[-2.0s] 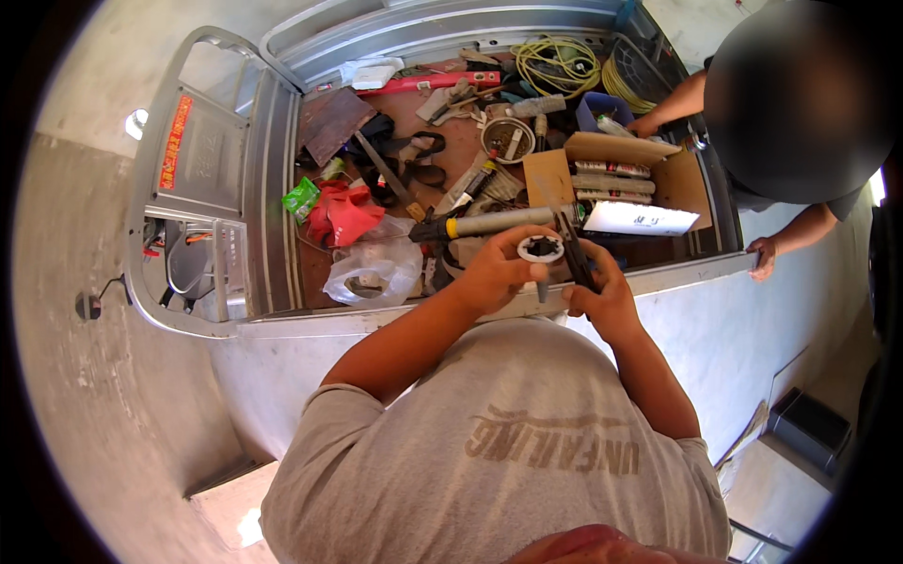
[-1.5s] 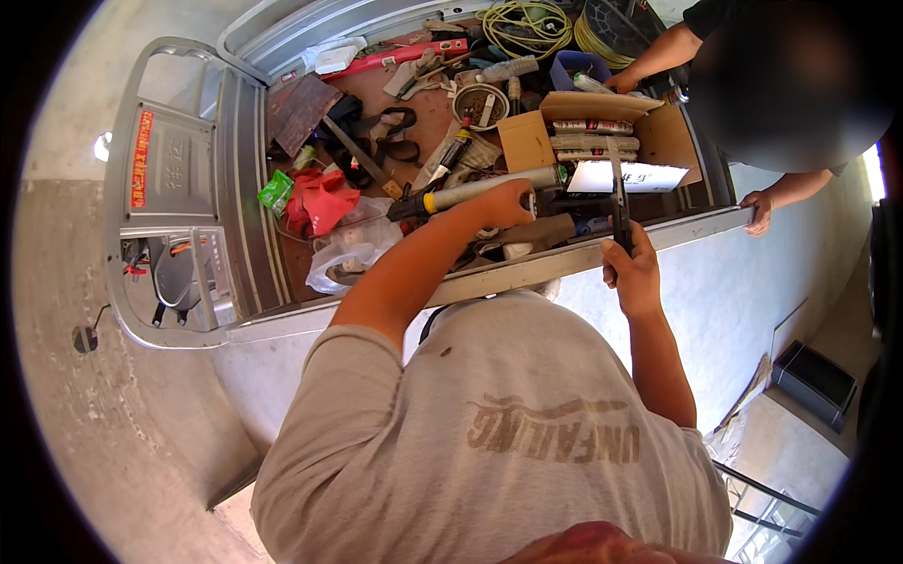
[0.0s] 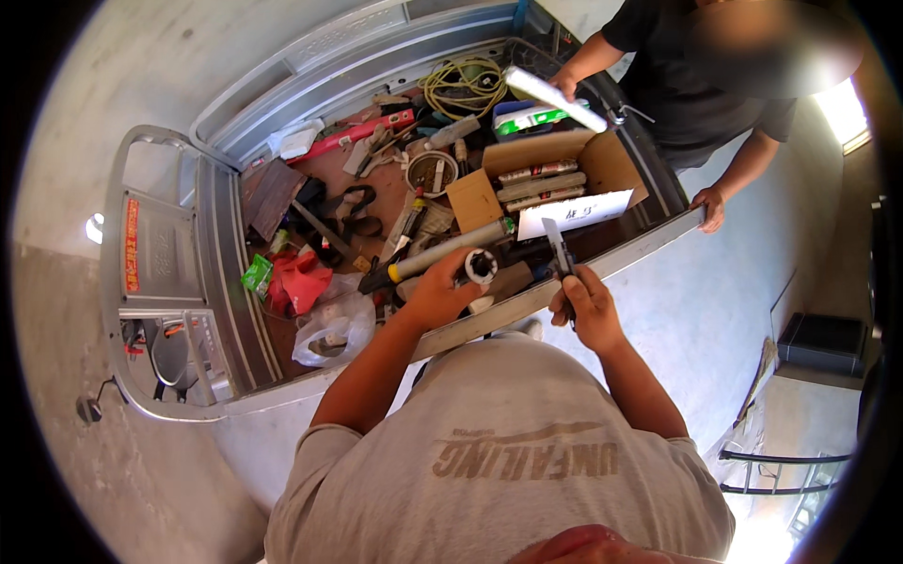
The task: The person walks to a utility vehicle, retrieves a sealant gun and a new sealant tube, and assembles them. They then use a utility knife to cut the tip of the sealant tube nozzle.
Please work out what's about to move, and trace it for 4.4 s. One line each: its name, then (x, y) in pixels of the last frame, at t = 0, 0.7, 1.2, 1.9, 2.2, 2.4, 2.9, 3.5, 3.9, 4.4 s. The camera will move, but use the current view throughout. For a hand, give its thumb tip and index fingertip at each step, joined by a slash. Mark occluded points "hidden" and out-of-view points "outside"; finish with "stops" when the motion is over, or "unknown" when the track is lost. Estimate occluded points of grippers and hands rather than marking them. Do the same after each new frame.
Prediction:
gray nozzle with white flange: (477, 266) (495, 261) (487, 268) (489, 271) (494, 269) (509, 270) (514, 271) (507, 281) (508, 288) (514, 265)
black utility knife: (563, 264) (555, 293) (542, 273) (558, 296) (559, 284) (562, 315) (550, 309) (549, 300) (548, 301) (581, 272)
left hand: (485, 285)/(484, 257) (500, 283)/(504, 247) (492, 290)/(495, 253) (494, 292)/(497, 256) (493, 285)/(498, 252) (505, 286)/(513, 252) (501, 278)/(514, 255) (503, 299)/(515, 269) (508, 309)/(519, 282) (506, 283)/(517, 248)
right hand: (569, 277)/(559, 278) (572, 312)/(548, 268) (551, 293)/(541, 269) (562, 304)/(550, 278) (563, 298)/(554, 274) (562, 301)/(554, 283) (547, 300)/(536, 290) (548, 306)/(537, 291) (552, 312)/(542, 294) (552, 282)/(555, 280)

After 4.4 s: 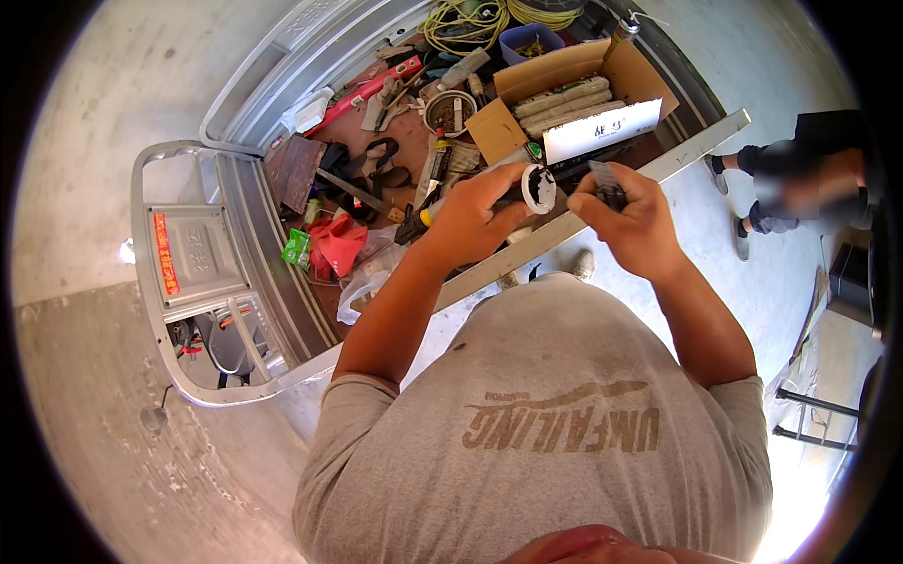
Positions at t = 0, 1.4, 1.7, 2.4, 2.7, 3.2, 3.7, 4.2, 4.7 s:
gray nozzle with white flange: (533, 189) (541, 179) (543, 183) (542, 175) (541, 167) (514, 168) (467, 160) (517, 206) (619, 414)
black utility knife: (607, 188) (589, 173) (584, 170) (582, 180) (591, 184) (655, 162) (709, 273) (623, 405) (589, 552)
black dried sealant plug: hidden hidden hidden hidden (558, 168) (608, 146) (681, 236) (620, 393) (598, 548)
left hand: (528, 210)/(534, 169) (536, 190)/(539, 159) (537, 191)/(540, 162) (533, 187)/(538, 153) (532, 186)/(530, 154) (523, 183)/(516, 159) (468, 172)/(461, 157) (516, 225)/(525, 203) (609, 422)/(618, 411)
right hand: (576, 202)/(580, 199) (553, 180)/(555, 175) (552, 180)/(556, 178) (565, 179)/(573, 168) (574, 176)/(583, 166) (628, 150)/(636, 147) (693, 249)/(701, 249) (618, 400)/(633, 406) (590, 552)/(592, 558)

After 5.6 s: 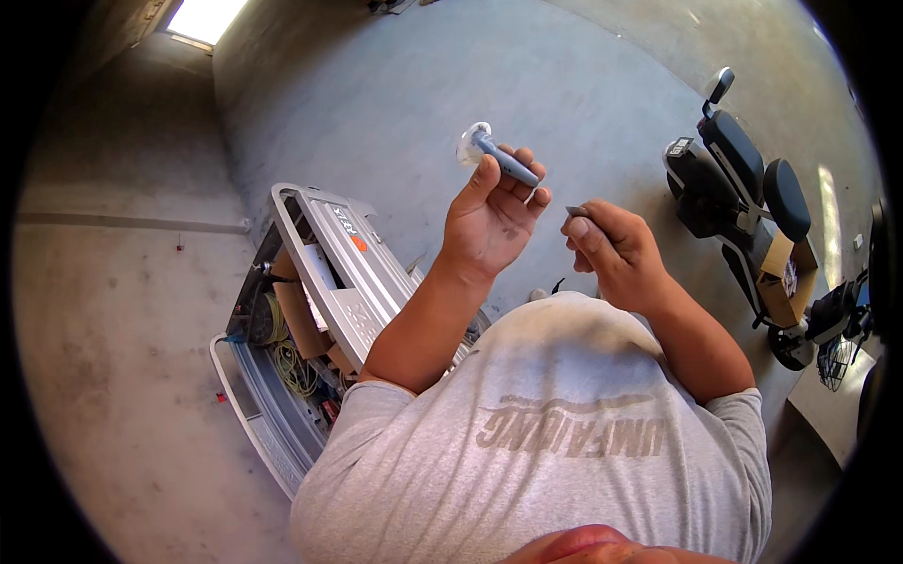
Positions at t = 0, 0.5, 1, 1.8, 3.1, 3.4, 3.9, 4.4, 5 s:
gray nozzle with white flange: (498, 154) (481, 179) (496, 181) (506, 157) (517, 165) (521, 162) (514, 154) (447, 173) (399, 280)
black utility knife: (580, 216) (549, 223) (563, 216) (570, 196) (590, 245) (592, 244) (595, 243) (643, 230) (566, 212)
left hand: (482, 153)/(506, 147) (481, 187)/(494, 171) (489, 185)/(520, 168) (500, 163)/(523, 145) (516, 173)/(532, 160) (515, 167)/(540, 156) (505, 155)/(528, 144) (440, 175)/(459, 164) (401, 283)/(407, 265)
right hand: (577, 220)/(574, 239) (541, 223)/(538, 250) (558, 211)/(555, 244) (559, 194)/(559, 221) (551, 201)/(559, 234) (557, 195)/(561, 234) (575, 195)/(578, 230) (623, 198)/(619, 197) (561, 200)/(556, 218)

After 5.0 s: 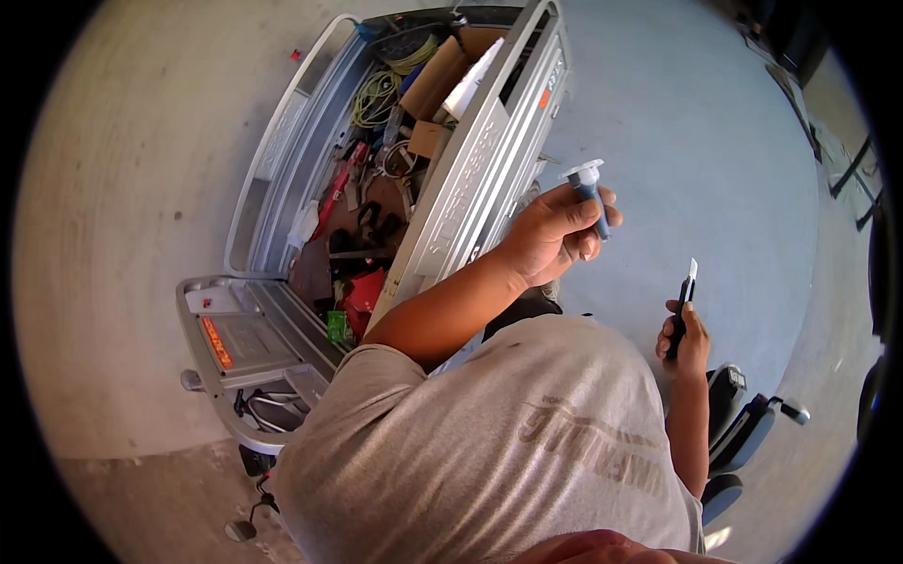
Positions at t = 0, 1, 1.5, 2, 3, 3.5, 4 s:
gray nozzle with white flange: (590, 196) (362, 203) (434, 140) (522, 102) (322, 81) (253, 44) hidden
metal barrel sealant gun: hidden (433, 190) (433, 190) (447, 186) (360, 146) (294, 114) (245, 172)
left hand: (591, 203)/(605, 197) (368, 205)/(382, 209) (419, 151)/(435, 169) (460, 185)/(448, 175) (361, 184)/(351, 161) (309, 148)/(298, 128) (242, 160)/(233, 145)
right hand: (691, 302)/(673, 301) (399, 165)/(381, 161) (443, 147)/(428, 134) (520, 109)/(521, 99) (316, 84)/(324, 86) (253, 49)/(252, 50) (316, 99)/(317, 89)

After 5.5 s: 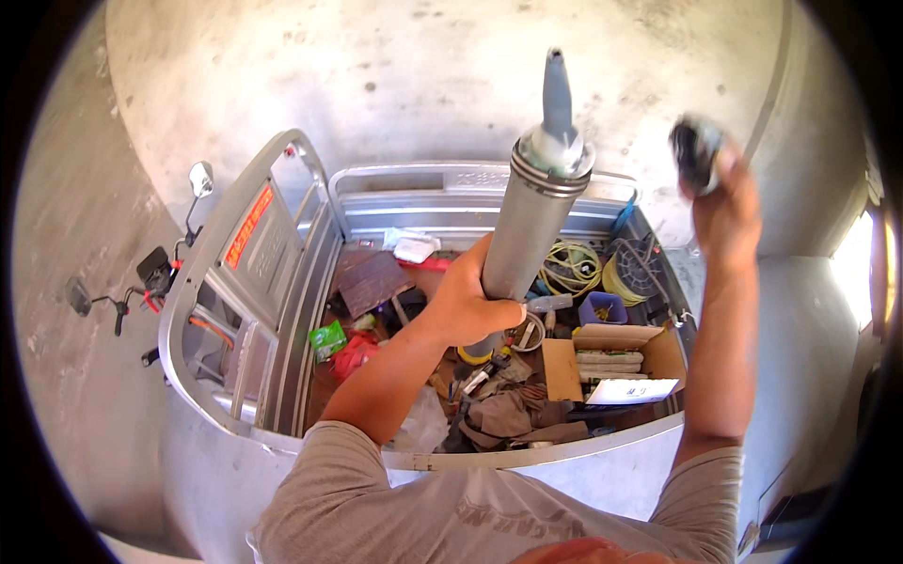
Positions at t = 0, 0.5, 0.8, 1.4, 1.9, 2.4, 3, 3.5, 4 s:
gray nozzle with white flange: (557, 106) (644, 98) (696, 119) (753, 110) (743, 91) (848, 182) hidden hidden hidden
metal barrel sealant gun: (521, 247) (577, 272) (591, 287) (610, 332) (622, 305) (684, 330) hidden hidden hidden
metal screw cap ring: (696, 154) (645, 129) (663, 181) (734, 189) (735, 164) (843, 294) hidden hidden hidden
left hand: (519, 309)/(526, 245) (564, 340)/(580, 276) (573, 354)/(599, 277) (546, 404)/(618, 367) (608, 373)/(641, 299) (652, 408)/(698, 300) unknown
right hand: (715, 156)/(682, 127) (631, 159)/(625, 85) (695, 173)/(651, 140) (784, 215)/(691, 117) (752, 176)/(711, 115) (856, 349)/(830, 181) unknown

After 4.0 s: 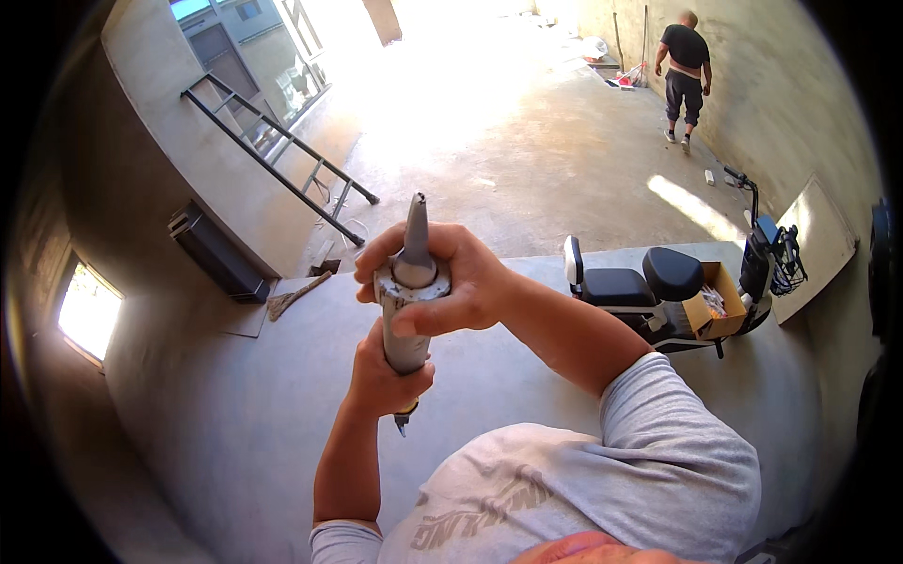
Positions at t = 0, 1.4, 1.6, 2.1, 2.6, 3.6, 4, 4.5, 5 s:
gray nozzle with white flange: (416, 243) (339, 157) (337, 131) (354, 109) (367, 102) (354, 100) (373, 106) stops
metal barrel sealant gun: (405, 343) (362, 196) (360, 178) (369, 158) (381, 152) (377, 158) stops
metal screw cap ring: (412, 283) (341, 171) (352, 160) (370, 133) (383, 126) (385, 131) stops
left hand: (428, 363)/(413, 328) (373, 195)/(375, 181) (360, 189)/(372, 172) (367, 168)/(380, 157) (376, 166)/(392, 150) unknown
right hand: (398, 322)/(365, 263) (325, 149)/(327, 152) (322, 126)/(323, 135) (343, 102)/(343, 89) (357, 94)/(354, 83) (356, 82)/(358, 87) (363, 82)/(367, 86) (366, 85)/(369, 88) (360, 89)/(365, 92)

